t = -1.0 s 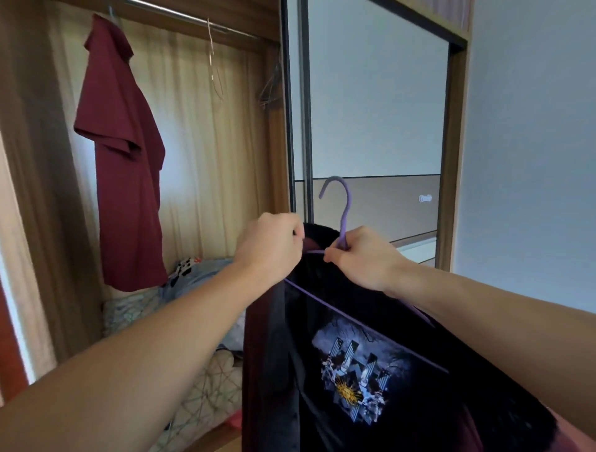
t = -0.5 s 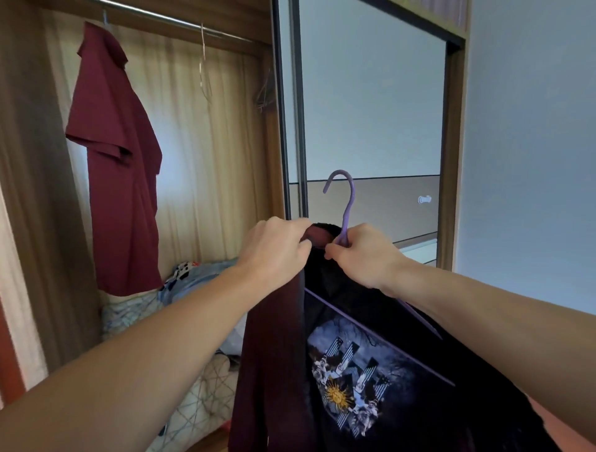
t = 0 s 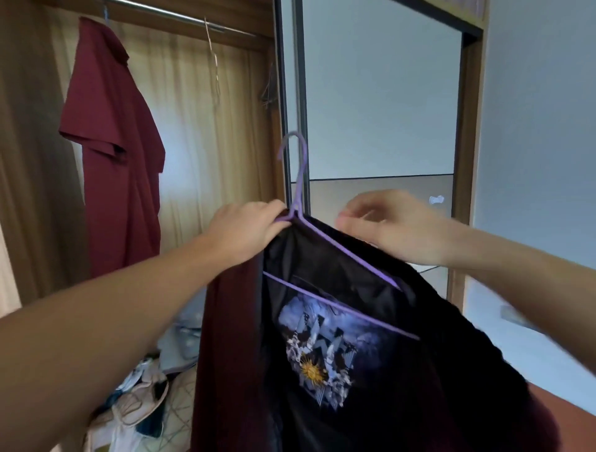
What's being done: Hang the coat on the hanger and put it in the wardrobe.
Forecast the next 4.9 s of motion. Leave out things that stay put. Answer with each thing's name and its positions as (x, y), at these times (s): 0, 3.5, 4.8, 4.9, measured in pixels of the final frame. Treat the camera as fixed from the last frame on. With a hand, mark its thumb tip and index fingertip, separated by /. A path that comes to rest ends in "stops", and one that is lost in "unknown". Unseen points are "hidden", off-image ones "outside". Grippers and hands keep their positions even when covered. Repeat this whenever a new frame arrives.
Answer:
burgundy zip coat with black lining: (340, 349) (184, 106) (189, 130) (189, 134)
purple hanger: (307, 247) (161, 62) (157, 57) (157, 57)
left hand: (290, 222)/(277, 215) (200, 107)/(184, 80) (198, 123)/(176, 94) (199, 133)/(177, 103)
right hand: (331, 221)/(341, 235) (177, 61)/(182, 64) (179, 81)/(192, 69) (182, 92)/(196, 75)

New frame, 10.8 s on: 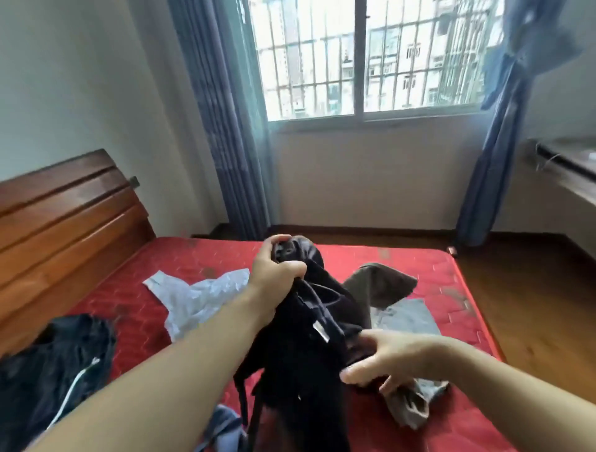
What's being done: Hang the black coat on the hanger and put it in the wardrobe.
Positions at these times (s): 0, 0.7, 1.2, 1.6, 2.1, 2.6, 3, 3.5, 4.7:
black coat: (303, 345) (358, 438) outside outside outside outside outside outside (418, 445)
left hand: (305, 270)/(297, 240) (324, 272)/(330, 278) outside outside outside unknown
right hand: (340, 380)/(333, 351) (396, 387)/(364, 343) (542, 398)/(510, 398) outside outside unknown

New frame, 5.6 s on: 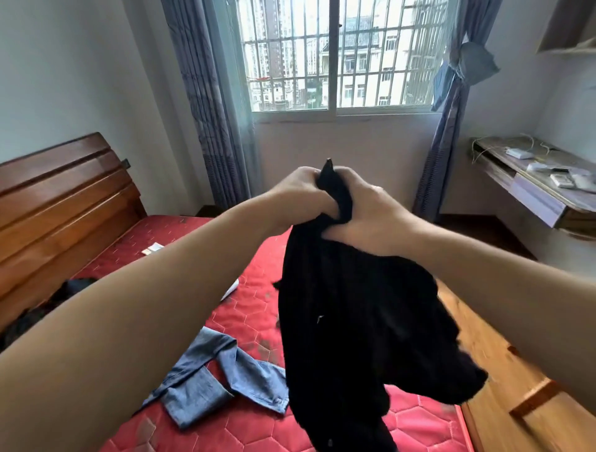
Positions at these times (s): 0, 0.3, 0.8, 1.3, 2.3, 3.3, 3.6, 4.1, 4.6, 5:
black coat: (354, 312) (360, 305) (394, 308) (352, 353) (407, 292) (349, 322) (335, 336) (259, 310) (228, 385) hidden
left hand: (336, 217)/(341, 205) (343, 239)/(345, 232) (341, 205)/(350, 215) (363, 227)/(369, 234) (316, 243)/(309, 236) (247, 242)/(249, 230) (226, 256)/(223, 262) (223, 195)/(231, 221) (167, 246)/(198, 262) unknown
right hand: (324, 236)/(320, 180) (362, 203)/(354, 199) (424, 210)/(433, 229) (360, 281)/(351, 244) (438, 120)/(433, 152) (421, 236)/(423, 232) (373, 264)/(392, 248) (283, 202)/(284, 212) (177, 225)/(172, 237) unknown

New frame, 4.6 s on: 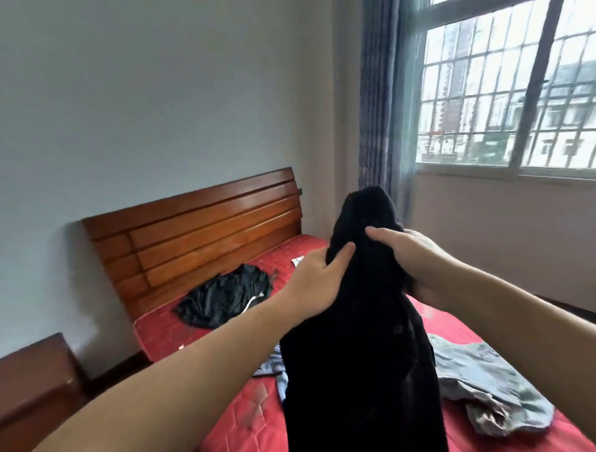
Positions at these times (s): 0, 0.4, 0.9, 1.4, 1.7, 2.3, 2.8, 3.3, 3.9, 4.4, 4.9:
black coat: (363, 340) outside hidden hidden hidden hidden hidden hidden hidden hidden hidden
left hand: (353, 240)/(364, 258) (92, 331)/(116, 378) unknown
right hand: (362, 230)/(355, 237) (164, 292)/(174, 304) unknown

